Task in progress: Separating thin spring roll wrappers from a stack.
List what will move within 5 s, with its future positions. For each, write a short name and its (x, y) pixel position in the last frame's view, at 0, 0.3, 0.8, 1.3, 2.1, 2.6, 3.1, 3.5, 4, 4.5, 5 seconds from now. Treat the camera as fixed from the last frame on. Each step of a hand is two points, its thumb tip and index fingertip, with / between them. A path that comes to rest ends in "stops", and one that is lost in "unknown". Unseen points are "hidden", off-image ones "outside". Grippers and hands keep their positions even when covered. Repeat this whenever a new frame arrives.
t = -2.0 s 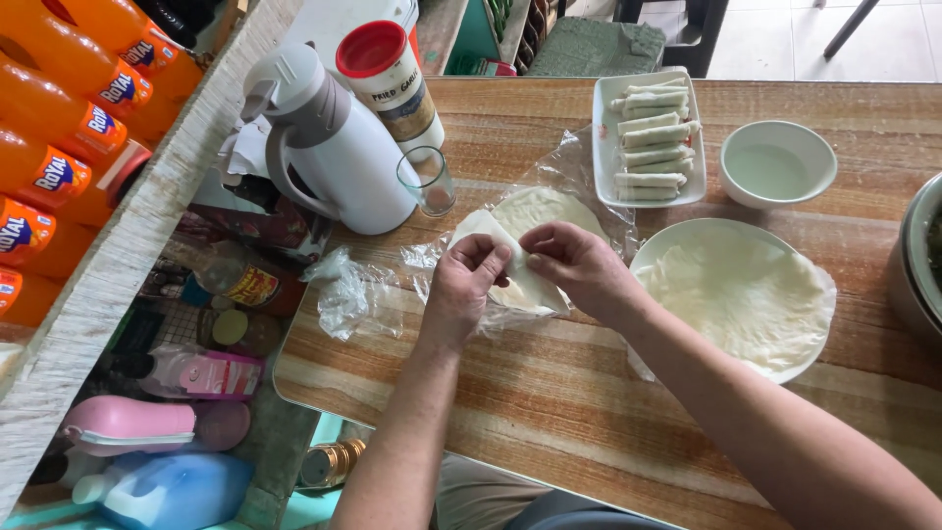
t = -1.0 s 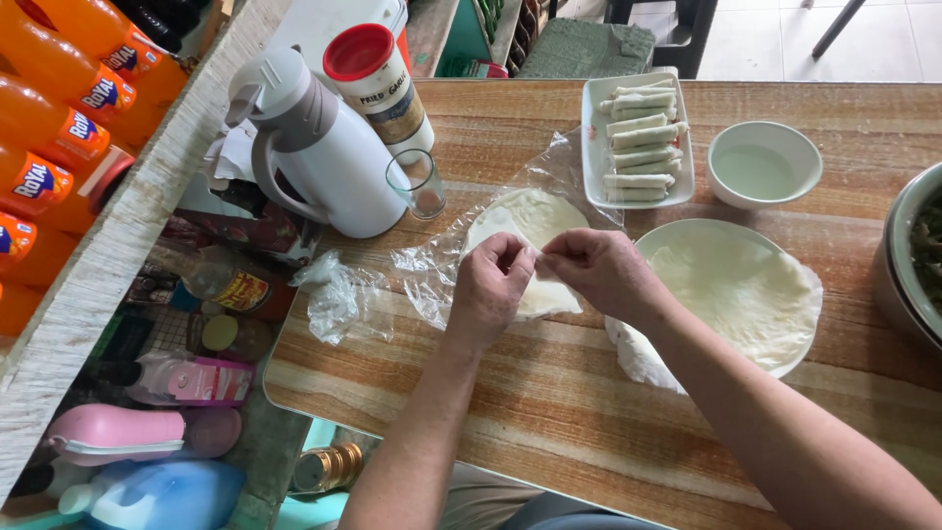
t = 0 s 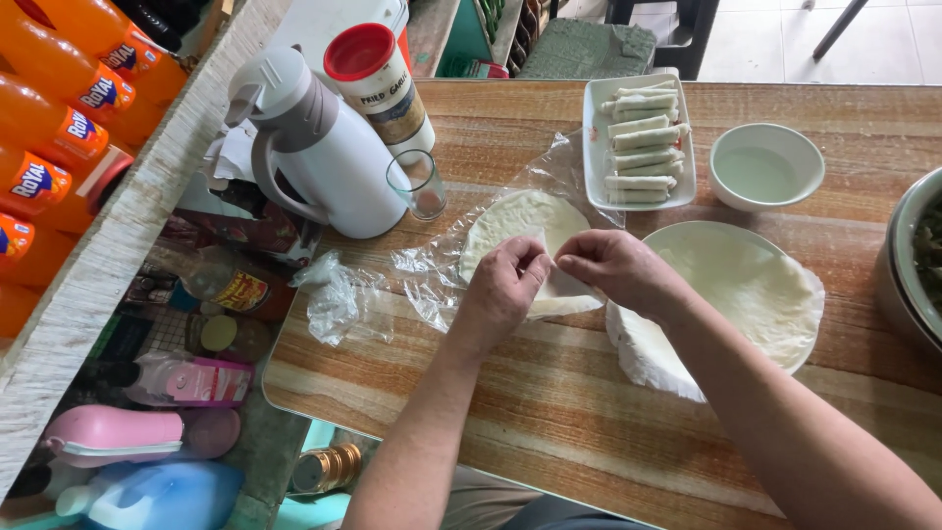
thin round spring roll wrapper: (556, 287) (553, 283) (543, 269) (538, 246) (535, 264) (534, 271) (525, 254) (526, 248) (515, 245) stops
left hand: (548, 256)/(545, 263) (536, 243)/(541, 251) (575, 285)/(536, 244) (542, 281)/(518, 247) (526, 269)/(522, 269) (524, 262)/(521, 262) (523, 219)/(516, 217) (511, 250)/(509, 237) (509, 312)/(505, 288) (509, 304)/(500, 289) (501, 296)/(495, 294)
right hand: (563, 257)/(559, 267) (554, 257)/(555, 263) (548, 245)/(542, 243) (557, 211)/(547, 213) (548, 271)/(565, 259) (553, 235)/(571, 223) (535, 217)/(536, 220) (538, 223)/(533, 219) stops

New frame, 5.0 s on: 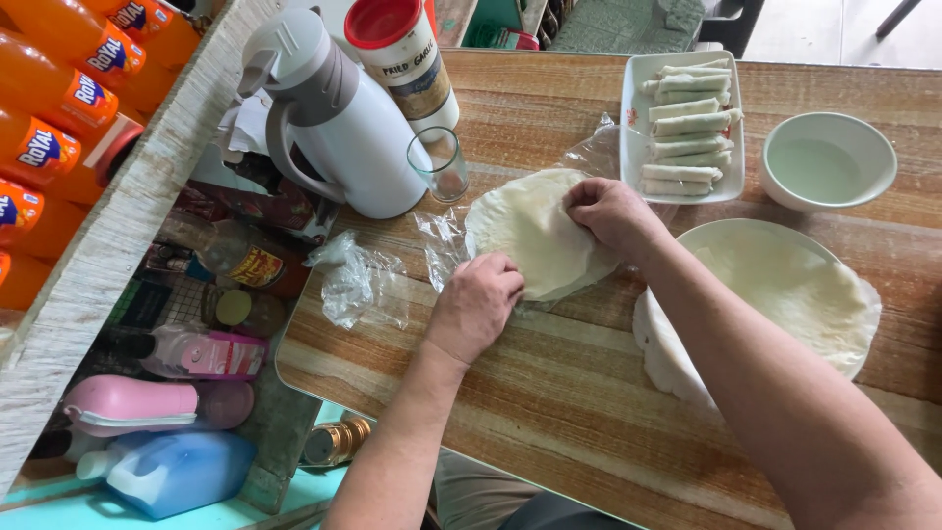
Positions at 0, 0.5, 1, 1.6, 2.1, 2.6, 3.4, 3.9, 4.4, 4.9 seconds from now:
thin round spring roll wrapper: (539, 236) (547, 231) (562, 230) (567, 235) (570, 229) (572, 231) (570, 230) (567, 234) (588, 255) (552, 251)
left hand: (526, 290)/(520, 288) (544, 262)/(546, 269) (569, 269)/(562, 269) (592, 269)/(589, 258) (581, 262)/(583, 253) (577, 256)/(572, 256) (571, 253)/(571, 255) (572, 255)/(574, 245) (533, 234)/(545, 222) (493, 222)/(492, 208)
right hand: (569, 213)/(563, 208) (561, 265)/(563, 261) (578, 258)/(580, 263) (590, 250)/(590, 261) (590, 247)/(590, 258) (590, 245)/(591, 257) (578, 263)/(586, 260) (598, 237)/(598, 236) (658, 209)/(649, 202) (594, 250)/(595, 221)

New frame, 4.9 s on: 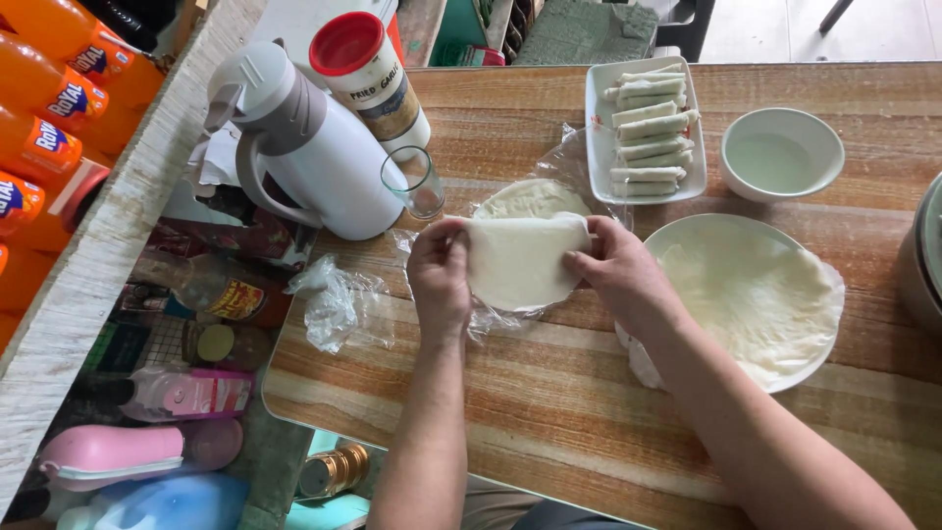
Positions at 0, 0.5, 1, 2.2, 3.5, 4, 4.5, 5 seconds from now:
thin round spring roll wrapper: (523, 261) (531, 250) (538, 247) (518, 218) (509, 256) (533, 246) stops
left hand: (462, 236)/(461, 223) (499, 247)/(464, 225) (507, 252)/(509, 257) (492, 259)/(499, 234) (452, 262)/(449, 258) (484, 237)/(480, 240) (456, 228)/(457, 222) (466, 227)/(470, 226)
right hand: (563, 257)/(562, 228) (582, 241)/(592, 212) (580, 245)/(591, 214) (577, 230)/(555, 234) (552, 239)/(557, 234) (569, 211)/(572, 216) (570, 211)/(571, 216) (575, 206)/(578, 209)

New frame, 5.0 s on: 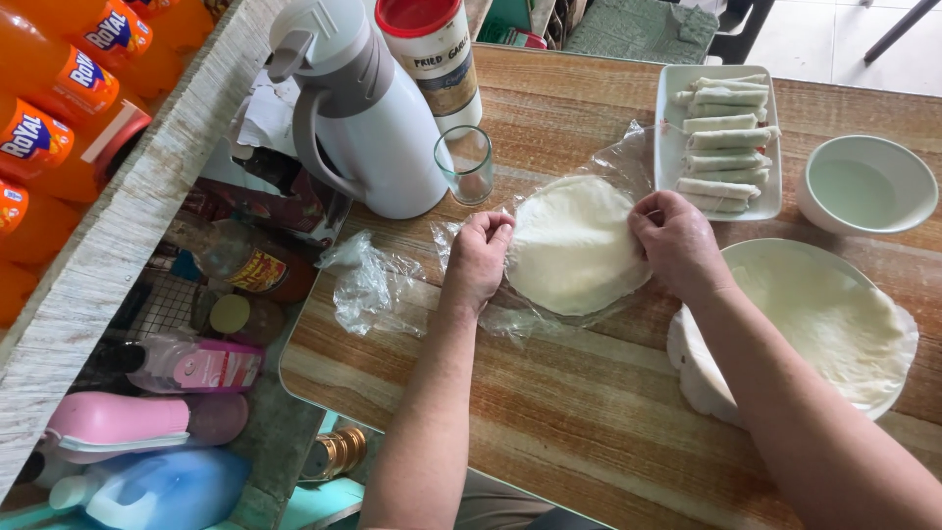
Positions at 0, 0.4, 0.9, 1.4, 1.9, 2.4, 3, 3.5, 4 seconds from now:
thin round spring roll wrapper: (575, 246) (560, 246) (580, 268) (577, 249) (584, 233) (579, 242) (562, 259) (560, 267) (561, 267)
left hand: (510, 223)/(514, 223) (526, 224)/(524, 212) (556, 252)/(538, 228) (523, 236)/(534, 244) (546, 263)/(543, 258) (537, 250)/(537, 257) (546, 254)/(553, 256) (553, 255)/(553, 255) (551, 248)/(553, 248)
right hand: (631, 215)/(632, 218) (539, 286)/(557, 251) (597, 236)/(593, 230) (636, 207)/(633, 220) (642, 182)/(639, 187) (626, 195)/(630, 189) (560, 257)/(558, 249) (563, 260)/(566, 253) (564, 251)/(564, 245)

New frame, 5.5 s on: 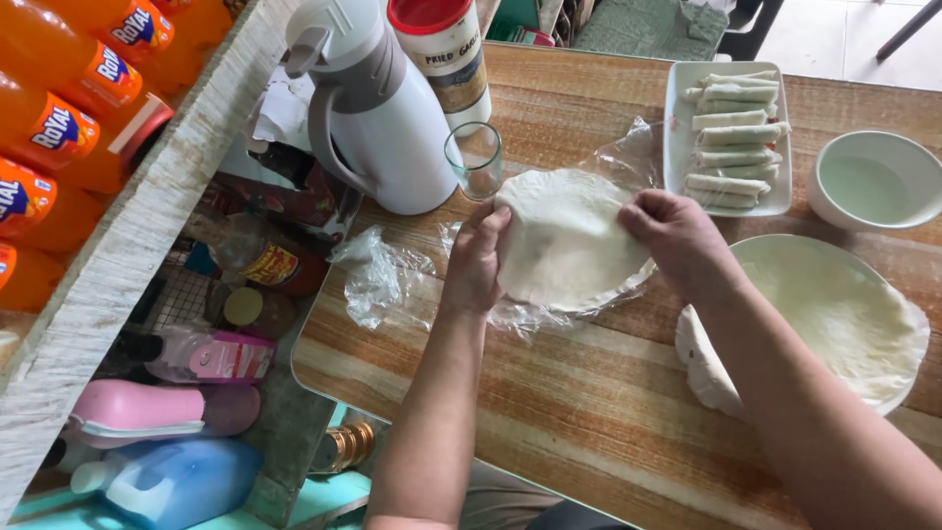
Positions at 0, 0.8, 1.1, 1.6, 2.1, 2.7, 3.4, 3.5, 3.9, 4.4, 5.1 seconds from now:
thin round spring roll wrapper: (571, 240) (567, 173) (569, 253) (613, 300) (773, 325) (821, 342) stops
left hand: (501, 212)/(513, 213) (609, 235)/(571, 184) (519, 235)/(533, 234) (577, 253)/(591, 240) (704, 258)/(736, 254) (652, 277)/(647, 263) (617, 300)/(610, 285) (624, 310)/(610, 283) (619, 296)/(609, 287) (610, 286)/(596, 282) (632, 302)/(587, 217)
right hand: (619, 218)/(616, 229) (595, 217)/(590, 153) (581, 253)/(571, 221) (649, 254)/(612, 201) (795, 269)/(738, 242) (865, 292)/(859, 265) (876, 280)/(865, 257) (872, 275)/(866, 254) (772, 283)/(761, 271) (669, 283)/(661, 262) (628, 241)/(630, 233)

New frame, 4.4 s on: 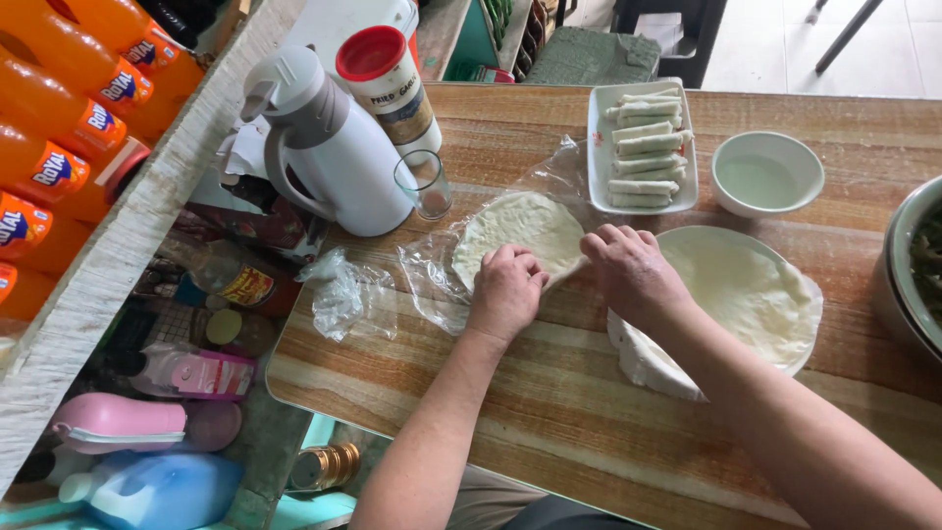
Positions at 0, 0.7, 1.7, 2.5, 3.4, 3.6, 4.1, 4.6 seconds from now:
stack of spring roll wrappers: (518, 246) (520, 249) (536, 253) (536, 256) (525, 259) (518, 268) stops
clear plastic wrapping sheet: (505, 241) (505, 241) (505, 241) (505, 241) (505, 241) (495, 271) (498, 263) (504, 261)
left hand: (549, 278)/(538, 275) (572, 291)/(529, 219) (491, 236)/(477, 205) (487, 234)/(475, 210) (528, 228)/(525, 233) (527, 219)/(520, 235) (524, 235)/(526, 245) (520, 237)/(526, 248)
right hand: (597, 270)/(587, 252) (563, 237)/(565, 230) (529, 219)/(521, 197) (544, 199)/(548, 189) (532, 204)/(533, 200) (527, 213)/(511, 215) (528, 225)/(529, 199) (540, 214)/(542, 202)

